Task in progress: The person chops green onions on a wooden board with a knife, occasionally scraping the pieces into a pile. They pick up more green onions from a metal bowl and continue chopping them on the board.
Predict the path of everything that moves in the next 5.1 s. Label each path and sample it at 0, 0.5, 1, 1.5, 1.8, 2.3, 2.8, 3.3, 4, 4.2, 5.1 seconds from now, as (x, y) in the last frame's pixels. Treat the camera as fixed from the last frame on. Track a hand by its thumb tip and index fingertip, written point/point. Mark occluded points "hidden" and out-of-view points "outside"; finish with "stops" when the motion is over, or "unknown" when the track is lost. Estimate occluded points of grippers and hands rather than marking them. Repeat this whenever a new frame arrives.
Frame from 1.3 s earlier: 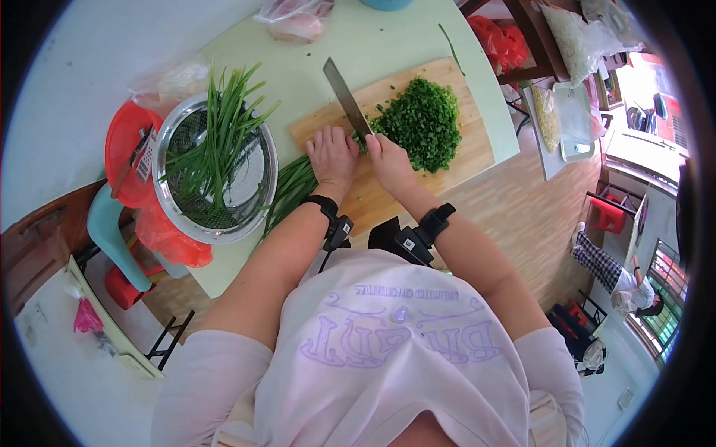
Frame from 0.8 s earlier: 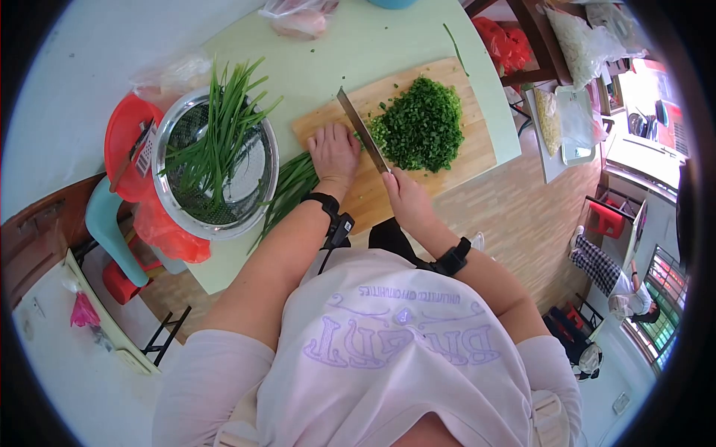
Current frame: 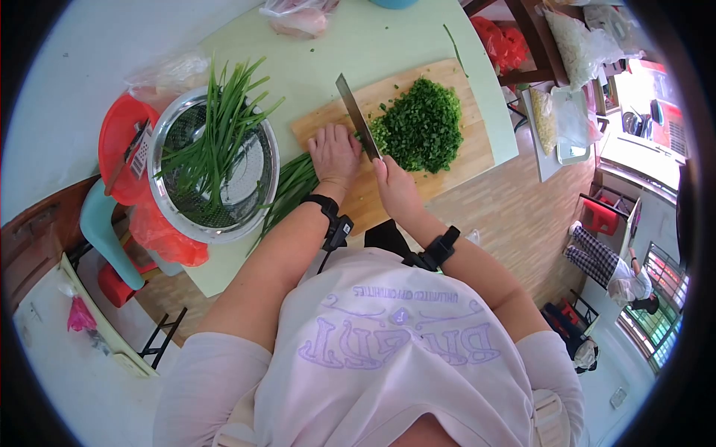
steel cleaver: (359, 118) (352, 98) (361, 125) (360, 130) (360, 124) (349, 102) (369, 113) (361, 129) (353, 109) (349, 98) (361, 126)
right hand: (376, 160)/(379, 165) (372, 136)/(373, 144) (383, 169)/(385, 174) (377, 176)/(380, 176) (376, 171)/(379, 171) (364, 144)/(367, 151) (382, 155)/(383, 165) (381, 173)/(383, 176) (367, 150)/(370, 158) (366, 136)/(369, 144) (381, 171)/(383, 178)

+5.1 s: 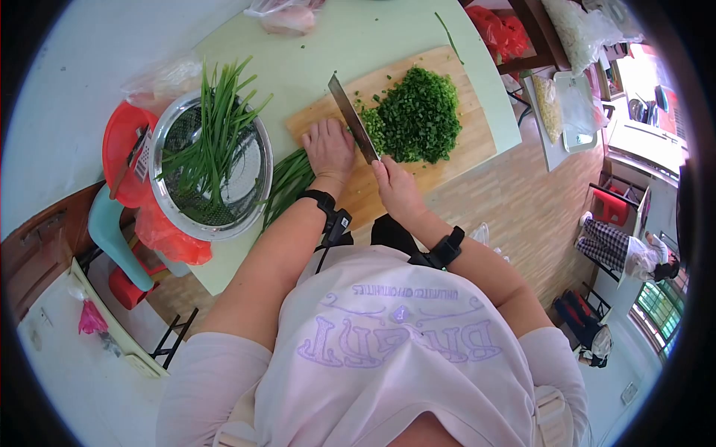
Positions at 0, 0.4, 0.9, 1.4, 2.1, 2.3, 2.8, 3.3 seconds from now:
steel cleaver: (354, 118) (353, 123) (344, 101) (358, 111) (389, 92) (399, 94) (428, 93) (420, 153)
bunch of green onions: (294, 172) (294, 171) (295, 170) (295, 172) (290, 189) (289, 189) (297, 195) (333, 212)
left hand: (344, 132)/(339, 129) (344, 132)/(339, 128) (344, 132)/(339, 129) (344, 129)/(339, 129) (341, 162)/(324, 133) (341, 162)/(322, 134) (346, 176)/(338, 151) (454, 177)/(455, 158)
right hand: (376, 162)/(379, 169) (371, 168)/(375, 171) (358, 144)/(362, 148) (376, 150)/(378, 158) (433, 131)/(428, 146) (445, 130)/(438, 142) (468, 130)/(463, 125) (463, 168)/(472, 147)

